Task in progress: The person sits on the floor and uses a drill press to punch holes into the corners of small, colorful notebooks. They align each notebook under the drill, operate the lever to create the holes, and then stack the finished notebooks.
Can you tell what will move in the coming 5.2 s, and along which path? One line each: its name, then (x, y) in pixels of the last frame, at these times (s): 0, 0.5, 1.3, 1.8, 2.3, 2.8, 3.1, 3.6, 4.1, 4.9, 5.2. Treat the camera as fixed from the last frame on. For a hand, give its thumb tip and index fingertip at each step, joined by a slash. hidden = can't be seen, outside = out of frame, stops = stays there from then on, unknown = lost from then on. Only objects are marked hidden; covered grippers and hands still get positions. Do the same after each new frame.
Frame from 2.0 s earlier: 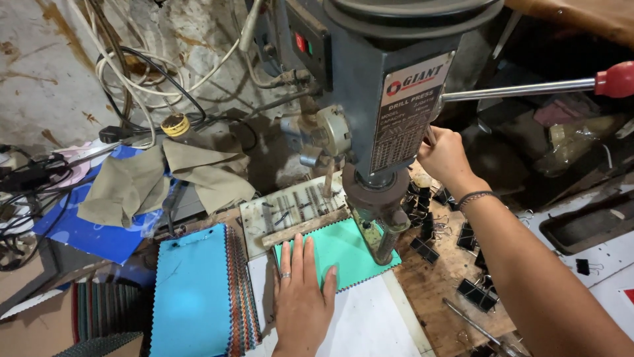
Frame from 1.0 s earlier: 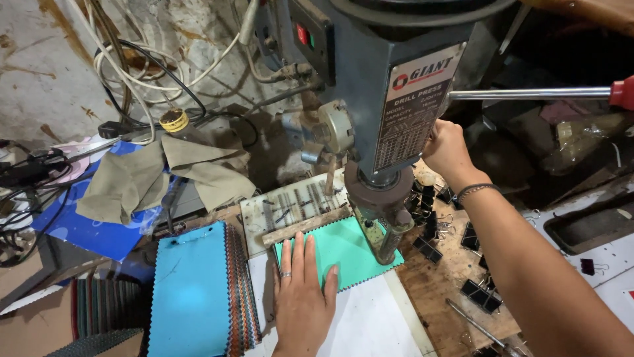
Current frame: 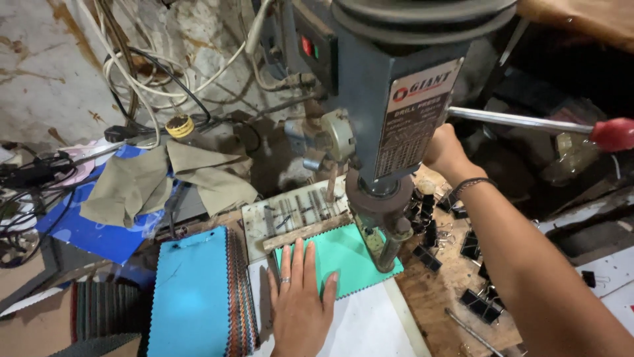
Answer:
fabric swatch booklet with green and blue faces: (339, 261) (338, 271) stops
drill press feed lever with red knobs: (449, 114) (442, 116) (455, 114) (456, 119) (452, 120) (453, 125) (452, 126) stops
left hand: (336, 275)/(310, 243) (363, 245)/(371, 215) (487, 202)/(534, 114) (461, 256)/(483, 237) (371, 270)/(357, 242) stops
right hand: (427, 153)/(435, 148) (437, 164)/(439, 152) (538, 57)/(502, 54) (490, 117)/(493, 173) (490, 135)/(502, 171) (488, 134)/(501, 181) (472, 156)/(486, 179) (468, 156)/(474, 172) (469, 155)/(470, 173) (466, 154)/(468, 173) (458, 161)/(483, 188)

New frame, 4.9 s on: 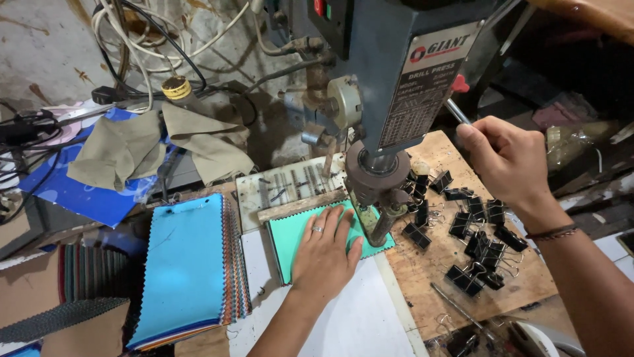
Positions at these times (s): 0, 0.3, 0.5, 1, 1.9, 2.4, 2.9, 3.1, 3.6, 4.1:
right hand: (461, 127)/(461, 147) (453, 133)/(475, 160) (444, 132)/(489, 163) (449, 129)/(486, 162) (445, 128)/(478, 163) (444, 127)/(475, 162) (444, 126)/(471, 161) (443, 125)/(467, 161) (442, 124)/(464, 158) (433, 125)/(468, 147)

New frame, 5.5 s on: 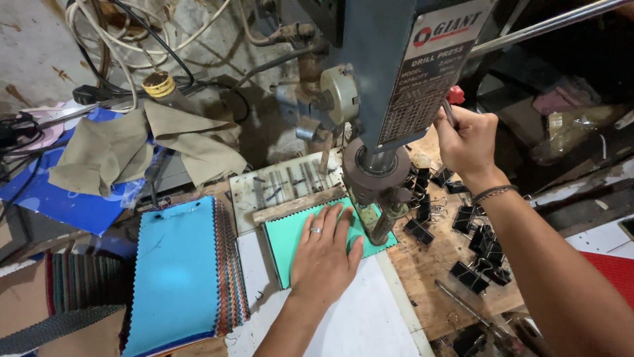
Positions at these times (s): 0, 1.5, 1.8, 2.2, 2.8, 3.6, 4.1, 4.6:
drill press feed lever with red knobs: (446, 100) (453, 89) (452, 89) (452, 90) (453, 89) (459, 84) (455, 78) (451, 76)
right hand: (437, 107)/(458, 144) (431, 99)/(444, 130) (428, 103)/(450, 127) (427, 101)/(446, 126) (429, 105)/(448, 120) (427, 102)/(444, 118) (424, 99)/(440, 124) (484, 11)/(508, 3)

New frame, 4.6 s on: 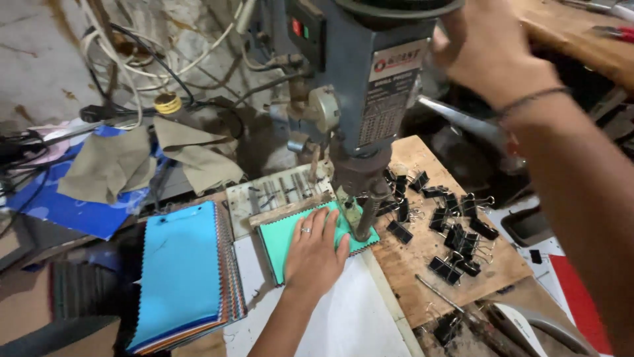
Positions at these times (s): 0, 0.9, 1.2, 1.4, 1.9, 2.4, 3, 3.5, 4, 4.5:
fabric swatch booklet with green and blue faces: (316, 238) (316, 241) (349, 356) outside outside outside outside outside outside outside
long screwdriver: (466, 313) (466, 313) (466, 313) (472, 317) outside outside outside (494, 344) (471, 340) (471, 340)
left hand: (347, 237)/(335, 212) (316, 258)/(331, 237) outside/(362, 356) (387, 354)/(352, 325) outside/(372, 348) outside/(371, 331) outside/(380, 329) outside/(373, 327) outside/(382, 336) outside
right hand: (437, 45)/(456, 39) (510, 352)/(497, 328) outside/(510, 326) outside/(510, 332) outside outside outside outside outside/(383, 323) outside/(402, 340)

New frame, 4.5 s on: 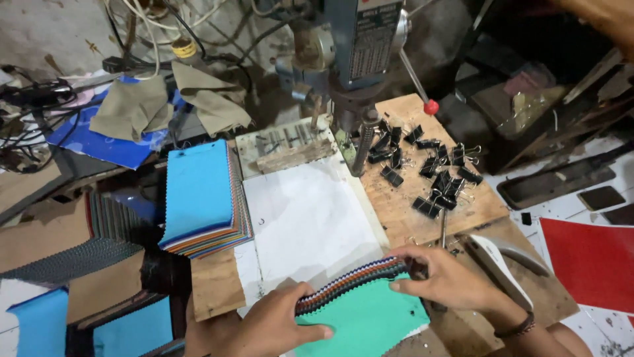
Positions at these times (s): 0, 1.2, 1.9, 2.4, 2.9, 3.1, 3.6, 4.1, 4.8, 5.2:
fabric swatch booklet with green and blue faces: (357, 317) (354, 311) (361, 308) (344, 294) (317, 273) (235, 211) (185, 188) (186, 186) (174, 184) (189, 180)
thick stack of blue-topped swatch booklets: (202, 196) (202, 196) (202, 196) (202, 196) (202, 196) (202, 196) (202, 196) (202, 196) (216, 220) (223, 218)
left hand: (329, 331)/(311, 297) outside (331, 339)/(322, 323) unknown
right hand: (394, 288)/(384, 256) (390, 268)/(391, 245) (397, 337)/(403, 310) unknown

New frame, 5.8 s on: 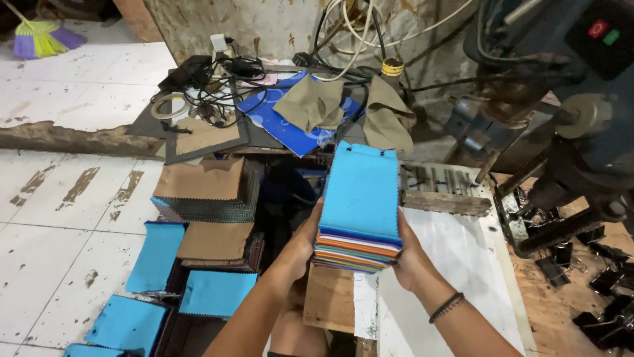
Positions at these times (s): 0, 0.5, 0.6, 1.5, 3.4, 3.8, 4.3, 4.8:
fabric swatch booklet with green and blue faces: (362, 191) (360, 198) (361, 196) (355, 199) (354, 210) (293, 247) outside (137, 320)
thick stack of blue-topped swatch booklets: (358, 238) (356, 245) (357, 243) (362, 245) (348, 238) (294, 272) outside (145, 337)
left hand: (335, 191)/(329, 215) (317, 204)/(343, 223) (316, 204)/(341, 224) (303, 207)/(331, 224) (266, 198)/(284, 211) (197, 249)/(221, 255) outside outside/(44, 334)
right hand: (393, 205)/(383, 201) (386, 208)/(372, 201) (386, 206)/(372, 200) (384, 207)/(365, 211) unknown

